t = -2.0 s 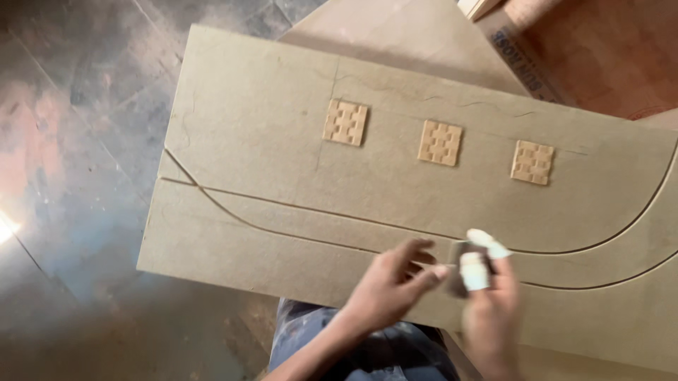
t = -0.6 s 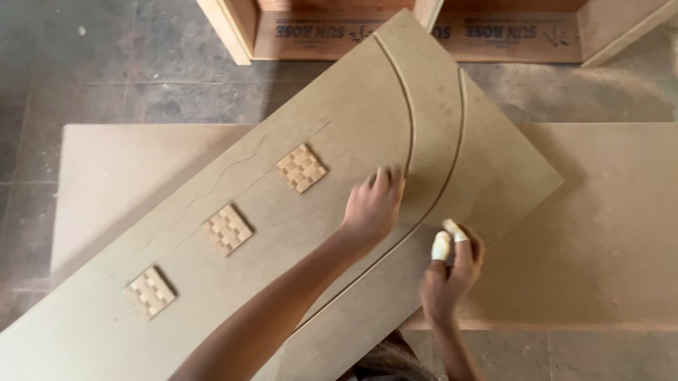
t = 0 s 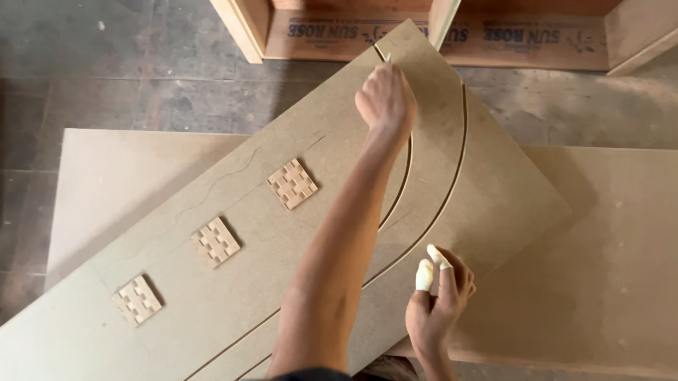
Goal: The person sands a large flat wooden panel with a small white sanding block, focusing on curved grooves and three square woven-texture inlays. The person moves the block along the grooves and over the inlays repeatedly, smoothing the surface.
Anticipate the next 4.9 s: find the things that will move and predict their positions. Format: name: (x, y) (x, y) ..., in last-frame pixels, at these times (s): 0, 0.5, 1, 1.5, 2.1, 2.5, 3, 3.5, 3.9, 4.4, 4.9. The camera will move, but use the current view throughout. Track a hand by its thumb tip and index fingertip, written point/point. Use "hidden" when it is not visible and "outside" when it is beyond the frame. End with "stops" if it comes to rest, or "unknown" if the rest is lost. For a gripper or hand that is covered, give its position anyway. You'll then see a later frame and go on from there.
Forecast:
small folded sandpaper block: (388, 61) (402, 154) (371, 44) (405, 147) (204, 370) outside (233, 374) (216, 247) (221, 260) (224, 263) (203, 224)
left hand: (391, 74)/(389, 83) (404, 169)/(394, 172) (375, 53)/(376, 58) (403, 161)/(393, 157) (204, 380)/outside outside outside (193, 325)/(177, 308) (199, 304)/(177, 286) (193, 303)/(175, 286) (184, 303)/(174, 286)
right hand: (422, 262)/(429, 248) (424, 271)/(426, 251) (418, 265)/(425, 256) (422, 293)/(423, 263) (381, 300)/(386, 286) outside/(187, 372) outside/(232, 364) (230, 258)/(221, 247) (243, 283)/(227, 264) (236, 265)/(220, 256) (217, 240)/(191, 227)

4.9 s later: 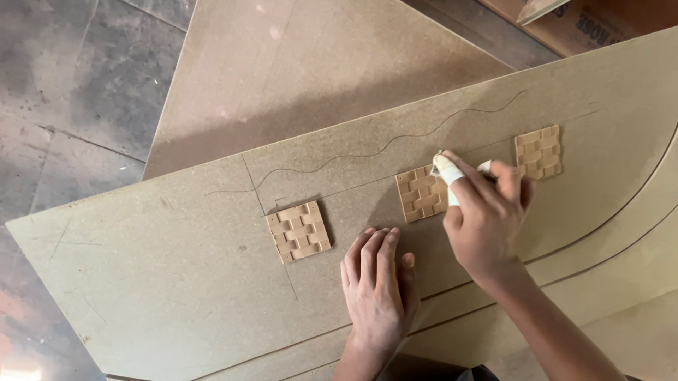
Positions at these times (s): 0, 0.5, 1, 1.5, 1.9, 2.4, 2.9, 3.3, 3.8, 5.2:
small folded sandpaper block: (436, 170) (395, 188) (438, 186) (440, 210) (437, 227) (469, 202) (560, 158) (546, 129) (565, 128) (582, 169)
left hand: (402, 254)/(390, 229) (403, 252)/(389, 226) (388, 244)/(369, 222) (387, 246)/(367, 221) (397, 246)/(375, 223) (412, 247)/(386, 222) (447, 230)/(429, 204) (491, 199)/(467, 174) (492, 197)/(462, 172) (484, 186)/(453, 161)
right hand: (438, 193)/(425, 169) (427, 198)/(409, 178) (447, 212)/(420, 207) (450, 220)/(436, 225) (448, 234)/(442, 220) (466, 210)/(466, 203) (572, 168)/(572, 155) (571, 137)/(562, 130) (573, 134)/(559, 132) (589, 177)/(581, 160)

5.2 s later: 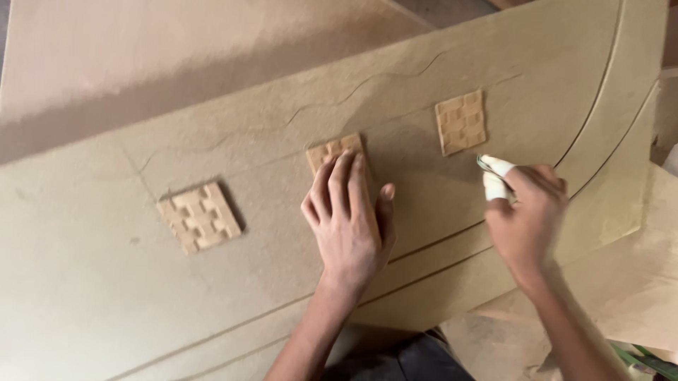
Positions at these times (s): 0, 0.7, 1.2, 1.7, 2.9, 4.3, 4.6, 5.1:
small folded sandpaper block: (487, 166) (468, 147) (461, 121) (441, 157) (507, 154) (60, 281) (124, 234) (118, 244)
left hand: (386, 188)/(354, 159) (400, 194)/(355, 161) (402, 196)/(355, 161) (399, 197)/(355, 162) (406, 189)/(362, 159) (70, 275)/(85, 278) (132, 244)/(117, 229) (123, 260)/(98, 230)
right hand: (493, 175)/(487, 157) (481, 155)/(456, 152) (475, 149)/(455, 152) (463, 165)/(446, 158) (494, 162)/(507, 153) (343, 253)/(342, 240) (337, 251)/(336, 244) (330, 243)/(335, 239)

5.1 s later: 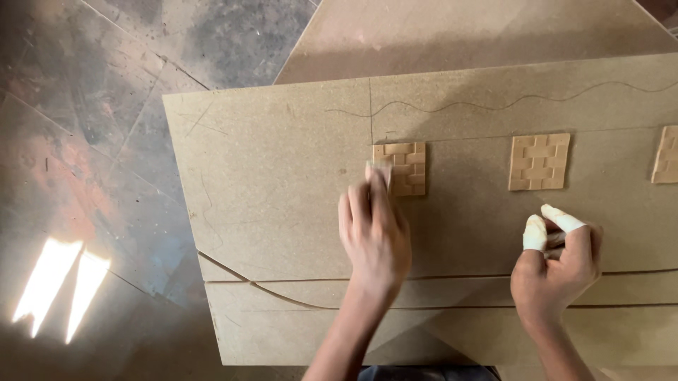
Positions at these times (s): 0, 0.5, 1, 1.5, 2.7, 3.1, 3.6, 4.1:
small folded sandpaper block: (380, 175) (389, 163) (428, 155) (434, 175) (431, 176) (405, 203) (457, 199) (394, 196)
left hand: (378, 189)/(372, 161) (372, 184)/(378, 161) (403, 164)/(419, 144) (433, 184)/(427, 177) (439, 170)/(426, 186) (406, 205)/(405, 191) (452, 206)/(464, 168) (394, 209)/(387, 195)
right hand: (537, 219)/(544, 215) (539, 222)/(546, 219) (535, 219)/(542, 217) (545, 224)/(553, 219) (539, 241)/(538, 223) (532, 234)/(535, 224) (520, 236)/(526, 227) (525, 235)/(533, 228)

